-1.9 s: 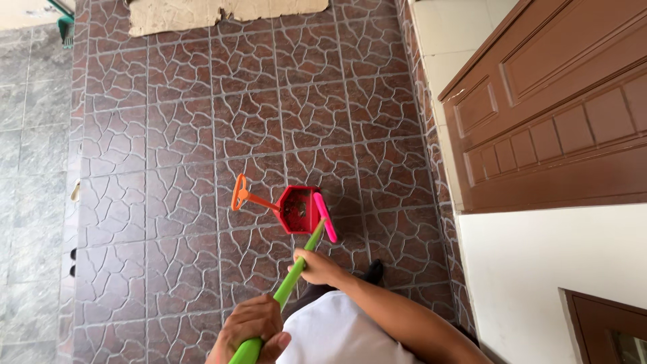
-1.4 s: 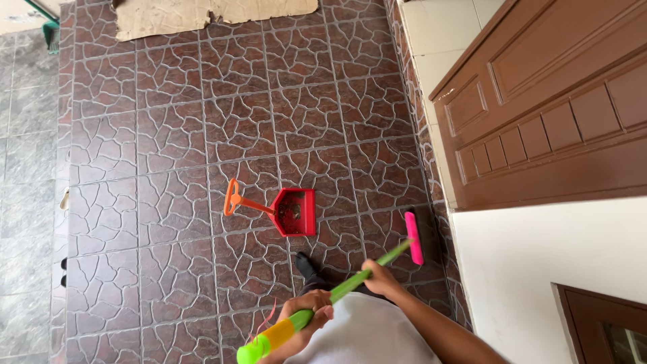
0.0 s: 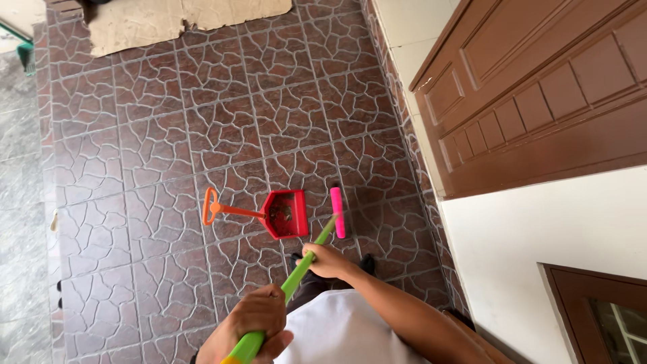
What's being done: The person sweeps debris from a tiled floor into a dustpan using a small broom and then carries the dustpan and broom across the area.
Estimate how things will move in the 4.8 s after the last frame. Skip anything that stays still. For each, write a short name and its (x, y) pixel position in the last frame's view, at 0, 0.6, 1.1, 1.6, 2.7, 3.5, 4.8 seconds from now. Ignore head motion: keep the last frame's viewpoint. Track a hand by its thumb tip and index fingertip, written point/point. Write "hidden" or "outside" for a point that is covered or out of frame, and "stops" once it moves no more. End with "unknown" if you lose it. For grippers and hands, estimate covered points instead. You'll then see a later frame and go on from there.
broom with green handle and pink head: (311, 254) (335, 255) (307, 234) (400, 253) (382, 223) (348, 196) (314, 131)
red dustpan with orange handle: (277, 214) (277, 214) (277, 214) (257, 176) (267, 112) (260, 29) (260, 29)
left hand: (292, 332)/(263, 338) (315, 303)/(302, 310) (265, 290)/(247, 289) (209, 175)/(198, 165) (212, 94)/(216, 99) (266, 130)/(284, 127) (288, 120)/(277, 123)
right hand: (297, 263)/(307, 260) (321, 257)/(329, 258) (296, 241)/(307, 243) (381, 242)/(386, 242) (369, 218)/(373, 218) (348, 191)/(350, 191) (305, 150)/(315, 155)

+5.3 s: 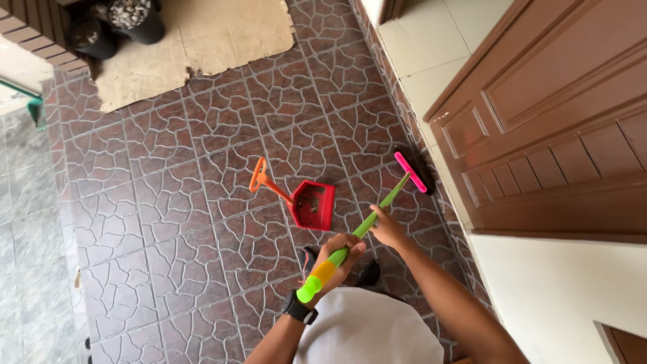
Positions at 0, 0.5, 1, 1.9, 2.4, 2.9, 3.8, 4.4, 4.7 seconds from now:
broom with green handle and pink head: (374, 215) (324, 252) (346, 239) (349, 269) (311, 270) (320, 266) (290, 265) (387, 274) (434, 282)
red dustpan with orange handle: (304, 204) (304, 204) (304, 204) (304, 204) (304, 204) (304, 204) (304, 204) (304, 204) (292, 210)
left hand: (363, 249)/(356, 253) (314, 298)/(298, 303) (343, 288)/(333, 292) (322, 307)/(315, 304) (271, 338)/(248, 343) (286, 303)/(277, 301) (261, 333)/(242, 338) (255, 219)/(243, 194) (241, 181)/(234, 174)
right hand: (363, 222)/(370, 209) (314, 255)/(321, 254) (335, 245)/(342, 239) (334, 268)/(344, 270) (296, 276)/(306, 276) (314, 267)/(315, 266) (282, 270)/(291, 270) (376, 274)/(383, 276) (416, 272)/(418, 278)

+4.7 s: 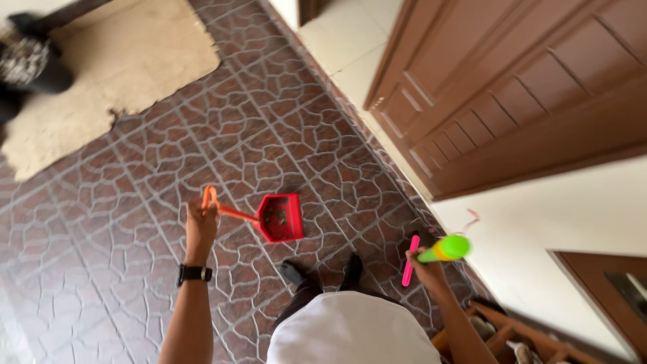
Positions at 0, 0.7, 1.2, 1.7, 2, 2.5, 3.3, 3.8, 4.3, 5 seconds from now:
broom with green handle and pink head: (425, 257) (507, 314) outside outside outside outside (444, 325) (467, 354) (445, 319) (435, 301)
red dustpan with orange handle: (272, 218) (307, 211) (365, 208) (410, 206) (407, 196) (398, 193) (395, 206) stops
left hand: (213, 205)/(205, 200) (246, 171)/(247, 180) (352, 159)/(346, 161) (409, 154)/(400, 155) (424, 137)/(417, 136) (415, 136)/(414, 125) (452, 354)/(448, 348) outside outside (445, 361)/(433, 349)
right hand: (406, 251)/(409, 257) (501, 305)/(497, 302) (537, 361)/(526, 356) outside outside outside (410, 296)/(415, 303) (425, 323)/(434, 326) (397, 289)/(401, 294) (397, 278)/(403, 280)

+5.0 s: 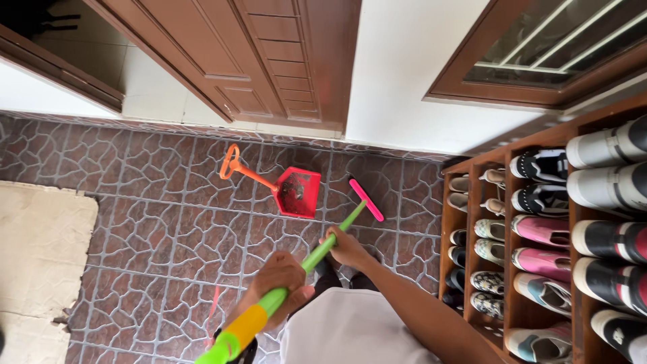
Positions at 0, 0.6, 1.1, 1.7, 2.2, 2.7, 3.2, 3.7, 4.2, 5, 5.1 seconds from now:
broom with green handle and pink head: (334, 239) (348, 231) (338, 214) (321, 209) (313, 245) (374, 253) (303, 250) (361, 264) (294, 249) (287, 241) (276, 236)
left hand: (315, 292)/(296, 294) (339, 274)/(326, 274) (328, 265)/(321, 272) (312, 254)/(308, 260) (303, 280)/(289, 294) (344, 289)/(333, 284) (295, 342)/(272, 341) (332, 297)/(324, 301) (257, 343)/(235, 354) (260, 296)/(245, 307) (234, 291)/(221, 305)
right hand: (324, 241)/(331, 237) (334, 234)/(342, 231) (330, 217)/(333, 210) (321, 214)/(323, 203) (317, 248)/(315, 245) (359, 252)/(369, 249) (294, 257)/(304, 252) (350, 264)/(360, 262) (289, 259)/(297, 250) (287, 242)/(288, 240) (281, 237)/(282, 236)

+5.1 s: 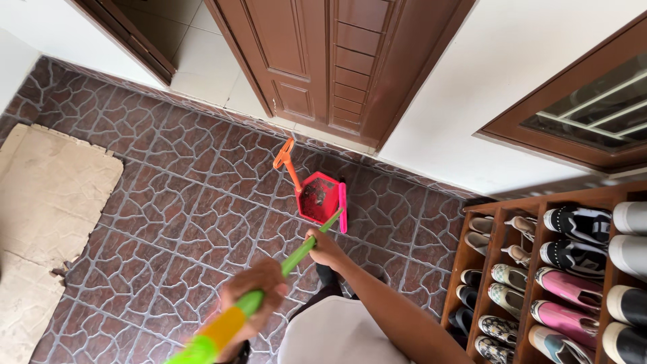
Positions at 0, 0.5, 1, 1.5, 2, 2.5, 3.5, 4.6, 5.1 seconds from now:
broom with green handle and pink head: (312, 241) (379, 266) (380, 265) (361, 248) (355, 233) (353, 226) (345, 227) (275, 227) (257, 233)
red dustpan with orange handle: (312, 195) (312, 195) (314, 188) (287, 216) (252, 268) (258, 281) (227, 292) stops
left hand: (285, 290)/(270, 301) (291, 197)/(283, 172) (286, 162)/(281, 157) (234, 218)/(237, 220) (201, 311)/(211, 315) (202, 342)/(210, 338) (305, 296)/(278, 268) (273, 260)/(276, 265) (266, 265)/(266, 276)
right hand: (306, 242)/(306, 241) (375, 269)/(378, 266) (371, 266)/(378, 264) (354, 256)/(360, 251) (353, 245)/(357, 236) (356, 240)/(358, 232) (341, 235)/(345, 229) (291, 239)/(286, 229) (276, 246)/(277, 238)

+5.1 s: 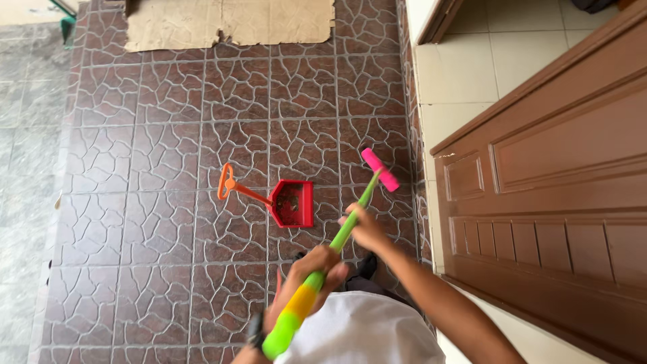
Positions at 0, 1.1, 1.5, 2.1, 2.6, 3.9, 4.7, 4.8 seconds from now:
broom with green handle and pink head: (355, 214) (378, 180) (343, 231) (346, 226) (336, 236) (359, 275) (312, 283) (308, 284)
left hand: (345, 272)/(333, 273) (389, 208)/(385, 205) (359, 263)/(346, 269) (342, 263)/(337, 263) (302, 290)/(285, 286) (319, 306)/(319, 301) (253, 275)/(249, 270) (247, 275)/(244, 268)
right hand: (341, 221)/(347, 218) (363, 189)/(366, 178) (325, 240)/(336, 237) (332, 232)/(342, 232) (325, 240)/(335, 242) (343, 260)/(352, 259) (309, 267)/(317, 271) (307, 262)/(314, 267)

